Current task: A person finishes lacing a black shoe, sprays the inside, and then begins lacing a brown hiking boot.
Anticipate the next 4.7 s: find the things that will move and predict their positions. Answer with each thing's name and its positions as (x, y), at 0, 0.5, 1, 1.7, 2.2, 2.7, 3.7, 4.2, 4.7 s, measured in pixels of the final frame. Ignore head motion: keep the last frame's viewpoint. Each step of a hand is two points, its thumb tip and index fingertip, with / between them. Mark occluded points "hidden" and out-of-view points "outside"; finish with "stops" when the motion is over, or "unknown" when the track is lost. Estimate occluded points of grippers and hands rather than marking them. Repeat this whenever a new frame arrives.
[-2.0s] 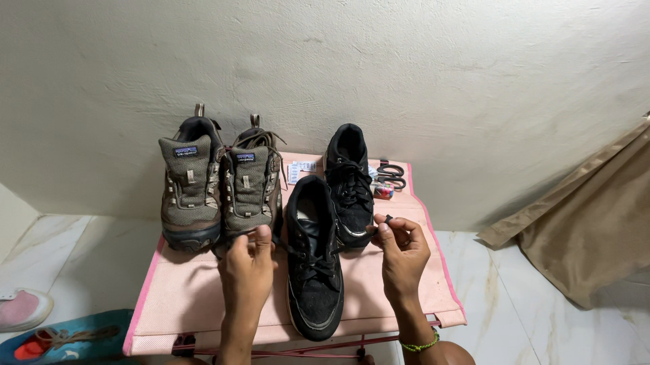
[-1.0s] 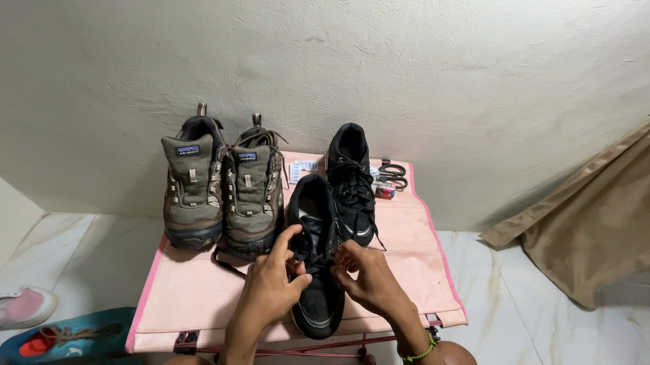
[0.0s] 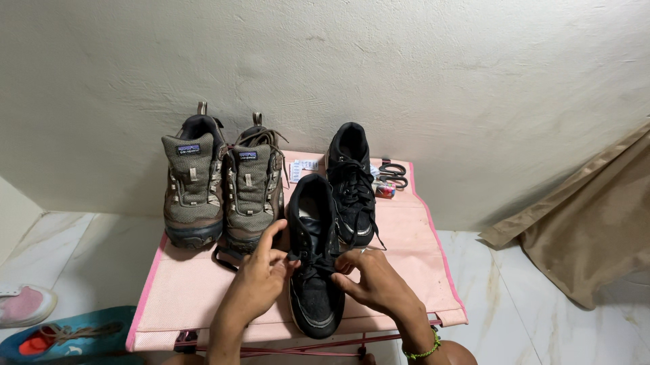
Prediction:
left hand: (282, 263)/(286, 221) (312, 305)/(297, 229) (310, 292)/(295, 227) (303, 283)/(296, 231) (284, 249)/(282, 245) (274, 241)/(274, 237) (308, 281)/(309, 245) (305, 278)/(304, 235) (304, 284)/(309, 237)
right hand: (332, 276)/(339, 272) (333, 274)/(340, 272) (334, 279)/(342, 274) (340, 274)/(341, 274) (338, 275)/(340, 276) (339, 276)/(340, 276) (341, 265)/(339, 266) (337, 265)/(341, 271) (333, 267)/(335, 268)

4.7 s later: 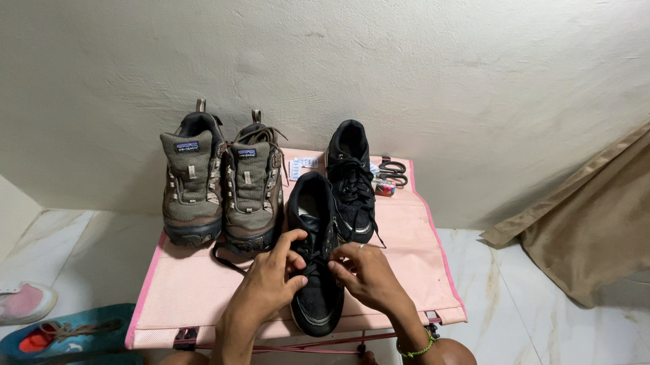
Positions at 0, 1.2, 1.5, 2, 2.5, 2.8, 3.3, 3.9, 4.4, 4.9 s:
left hand: (302, 282)/(306, 235) (294, 277)/(303, 247) (300, 282)/(304, 244) (296, 280)/(304, 246) (295, 277)/(302, 257) (303, 280)/(296, 274) (297, 285)/(301, 272) (297, 282)/(297, 273) (294, 275)/(296, 276) (316, 280)/(302, 272)
right hand: (331, 265)/(333, 266) (318, 299)/(334, 247) (327, 269)/(329, 270) (343, 252)/(345, 263) (322, 281)/(326, 255) (326, 268)/(344, 269) (327, 271)/(338, 281) (343, 252)/(350, 264) stops

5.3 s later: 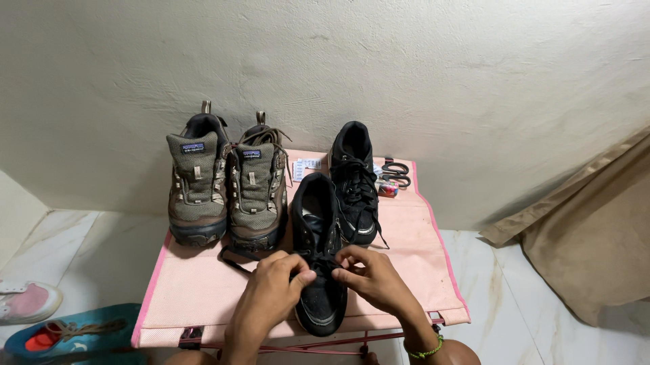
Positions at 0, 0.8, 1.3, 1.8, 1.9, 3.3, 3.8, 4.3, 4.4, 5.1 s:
left hand: (314, 273)/(307, 278) (311, 290)/(301, 289) (310, 271)/(307, 273) (314, 272)/(303, 272) (309, 277)/(298, 280) (300, 313)/(293, 273) (314, 288)/(304, 263) (308, 285)/(305, 262) stops
right hand: (333, 273)/(338, 269) (335, 268)/(337, 261) (333, 266)/(335, 267) (333, 267)/(337, 267) (332, 266)/(337, 265) (333, 273)/(333, 273) (334, 269)/(338, 272) (343, 268)/(354, 270) stops

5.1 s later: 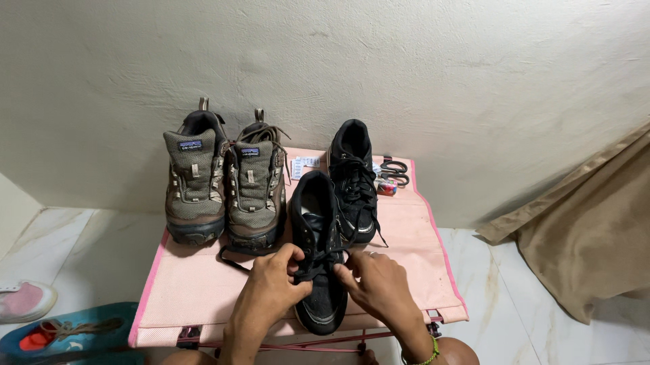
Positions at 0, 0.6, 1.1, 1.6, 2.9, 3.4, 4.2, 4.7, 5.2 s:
left hand: (307, 284)/(303, 262) (307, 281)/(297, 268) (317, 286)/(294, 248) (308, 283)/(293, 253) (312, 265)/(311, 257) (317, 260)/(309, 251) (312, 272)/(317, 259) (321, 267)/(322, 258) (323, 269)/(320, 265)
right hand: (335, 266)/(351, 270) (360, 270)/(372, 276) (339, 254)/(336, 245) (372, 244)/(368, 241) (335, 257)/(336, 249) (349, 245)/(348, 249) (378, 232)/(374, 232) (359, 243)/(361, 234) (343, 271)/(344, 271)

